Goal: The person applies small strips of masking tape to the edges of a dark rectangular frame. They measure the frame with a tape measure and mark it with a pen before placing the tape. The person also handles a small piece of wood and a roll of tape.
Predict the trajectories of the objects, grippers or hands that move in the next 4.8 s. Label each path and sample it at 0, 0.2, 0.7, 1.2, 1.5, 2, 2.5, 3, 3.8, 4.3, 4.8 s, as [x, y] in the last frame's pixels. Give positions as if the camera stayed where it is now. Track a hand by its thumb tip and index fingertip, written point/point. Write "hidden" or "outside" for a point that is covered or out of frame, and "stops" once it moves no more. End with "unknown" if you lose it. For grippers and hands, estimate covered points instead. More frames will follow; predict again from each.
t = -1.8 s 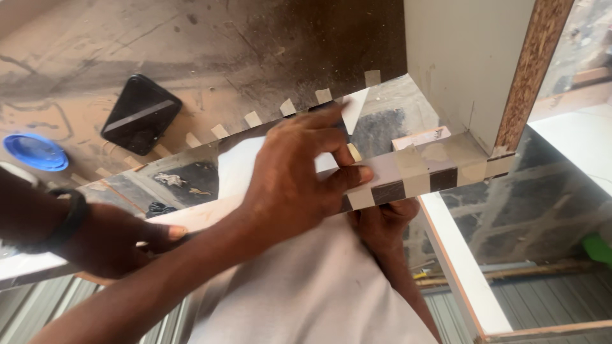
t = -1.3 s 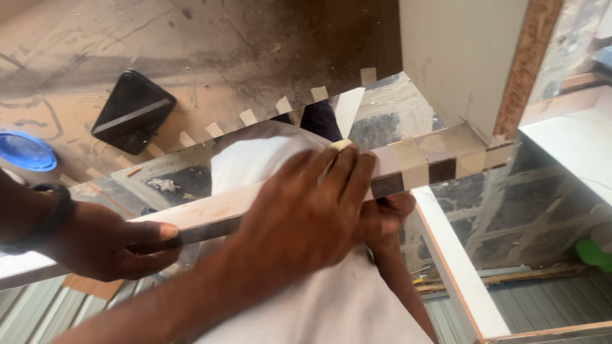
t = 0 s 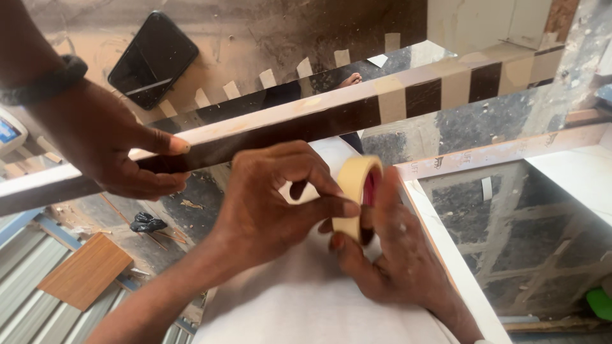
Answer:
roll of cream masking tape: [357, 198] [337, 194] [335, 161] [308, 96] [301, 118] [288, 160] [272, 207] [276, 201] [278, 167] [280, 169] [263, 193]
left hand: [352, 205]/[334, 195] [336, 123]/[308, 125] [328, 81]/[301, 90] [321, 83]/[281, 26] [328, 111]/[317, 82] [316, 124]/[315, 100] [261, 238]/[262, 189] [256, 114]/[236, 122] [281, 101]/[260, 88] [268, 131]/[241, 124] [218, 179]/[200, 142]
right hand: [346, 242]/[399, 175] [330, 178]/[346, 140] [335, 137]/[326, 143] [332, 125]/[332, 120] [345, 133]/[346, 123] [338, 141]/[330, 126] [281, 247]/[264, 200] [266, 184]/[286, 165] [279, 139]/[275, 146] [281, 147]/[272, 149] [249, 204]/[263, 157]

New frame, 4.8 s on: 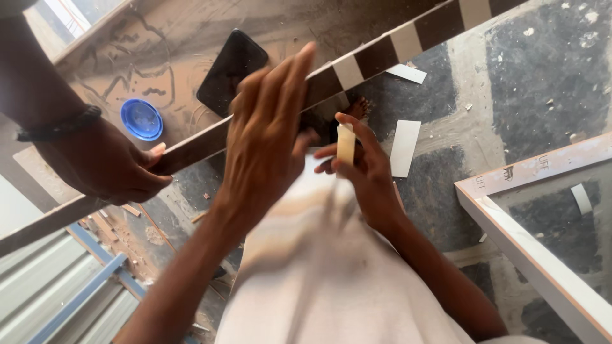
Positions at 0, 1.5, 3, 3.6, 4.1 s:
roll of cream masking tape: [345, 150] [319, 132] [269, 145] [273, 155] [272, 170]
left hand: [308, 122]/[302, 55] [320, 97]/[298, 60] [261, 84]/[254, 84] [282, 137]/[251, 102] [251, 106]/[245, 99]
right hand: [333, 163]/[341, 115] [320, 109]/[310, 117] [275, 124]/[272, 134] [272, 127]/[268, 138] [288, 136]/[269, 133]

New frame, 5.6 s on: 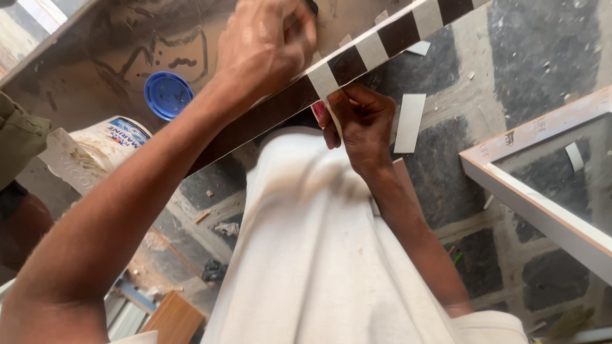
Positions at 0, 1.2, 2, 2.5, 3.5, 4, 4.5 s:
roll of cream masking tape: [326, 117] [301, 169] [287, 139] [301, 145] [257, 159] [257, 152] [261, 164]
left hand: [303, 33]/[312, 32] [267, 104]/[252, 109] [283, 84]/[244, 91] [293, 113]/[266, 107] [233, 94]/[210, 102] [239, 97]/[229, 109] [271, 137]/[238, 121]
right hand: [331, 92]/[325, 105] [298, 160]/[314, 118] [288, 114]/[289, 111] [298, 121]/[294, 121] [250, 147]/[261, 146] [256, 132]/[259, 147] [269, 131]/[261, 129]

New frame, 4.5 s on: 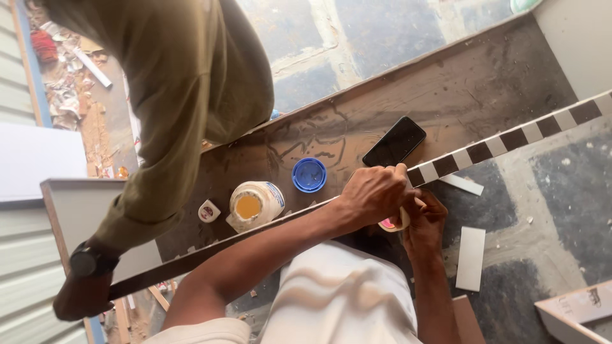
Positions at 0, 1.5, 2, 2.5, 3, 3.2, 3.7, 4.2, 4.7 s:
roll of cream masking tape: [394, 220] [375, 215] [373, 218] [377, 222] [354, 244] [342, 256] [342, 234] [341, 226] [345, 233]
left hand: [414, 194]/[387, 183] [372, 170]/[359, 175] [372, 180]/[344, 186] [383, 202]/[357, 193] [351, 239]/[339, 193] [345, 254]/[330, 246] [342, 185]/[332, 187] [342, 189]/[333, 196] [353, 211]/[336, 194]
right hand: [406, 195]/[402, 191] [381, 207]/[374, 213] [375, 200]/[370, 205] [382, 205]/[376, 203] [354, 264]/[363, 229] [341, 278]/[369, 223] [349, 223]/[351, 225] [343, 211]/[340, 214] [350, 216]/[344, 215]

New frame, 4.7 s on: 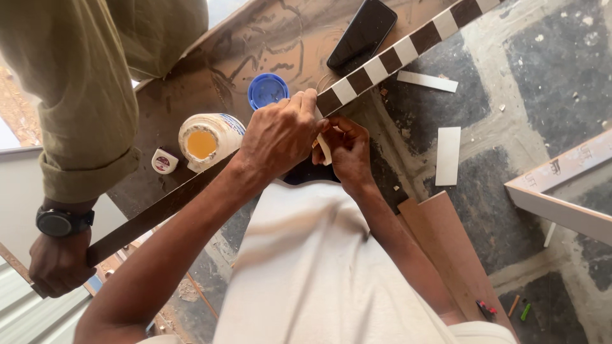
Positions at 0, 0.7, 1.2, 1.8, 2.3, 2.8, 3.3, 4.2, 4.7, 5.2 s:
roll of cream masking tape: [323, 149] [287, 187] [288, 164] [283, 167] [296, 174] [284, 186] [255, 209] [253, 187] [253, 185] [264, 186]
left hand: [327, 120]/[304, 105] [293, 185]/[281, 177] [270, 110]/[261, 118] [282, 122]/[263, 142] [295, 141]/[272, 138] [283, 136]/[266, 140] [259, 213]/[247, 198] [247, 138]/[232, 146] [242, 138]/[233, 139] [261, 166]/[241, 154]
right hand: [325, 128]/[318, 130] [289, 212]/[290, 157] [291, 155]/[293, 160] [286, 144]/[280, 152] [296, 148]/[291, 150] [294, 157]/[287, 150] [262, 239]/[247, 186] [253, 166]/[253, 170] [256, 169]/[252, 173] [267, 176]/[257, 170]

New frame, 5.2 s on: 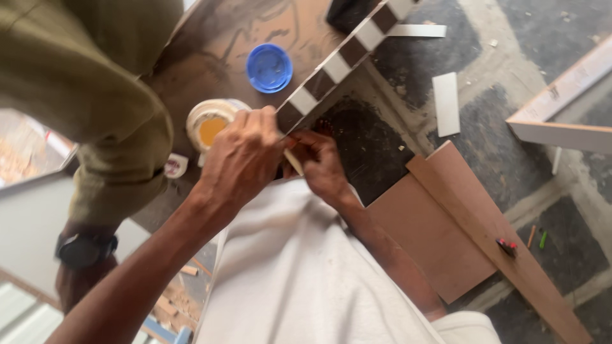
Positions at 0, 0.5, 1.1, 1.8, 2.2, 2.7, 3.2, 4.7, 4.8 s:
roll of cream masking tape: [293, 161] [346, 98] [347, 91] [340, 141] [309, 127] [316, 126] [256, 228] [268, 193] [271, 189]
left hand: [289, 138]/[264, 129] [290, 130]/[268, 131] [286, 130]/[264, 133] [269, 162]/[239, 110] [269, 155]/[262, 145] [277, 166]/[254, 129] [260, 217]/[249, 215] [265, 173]/[236, 146] [253, 170]/[226, 143]
right hand: [293, 149]/[282, 145] [342, 76]/[350, 69] [337, 73]/[358, 59] [333, 142]/[355, 108] [309, 125]/[329, 94] [302, 121]/[331, 92] [261, 253]/[254, 190] [256, 174]/[257, 185] [265, 173]/[261, 183]

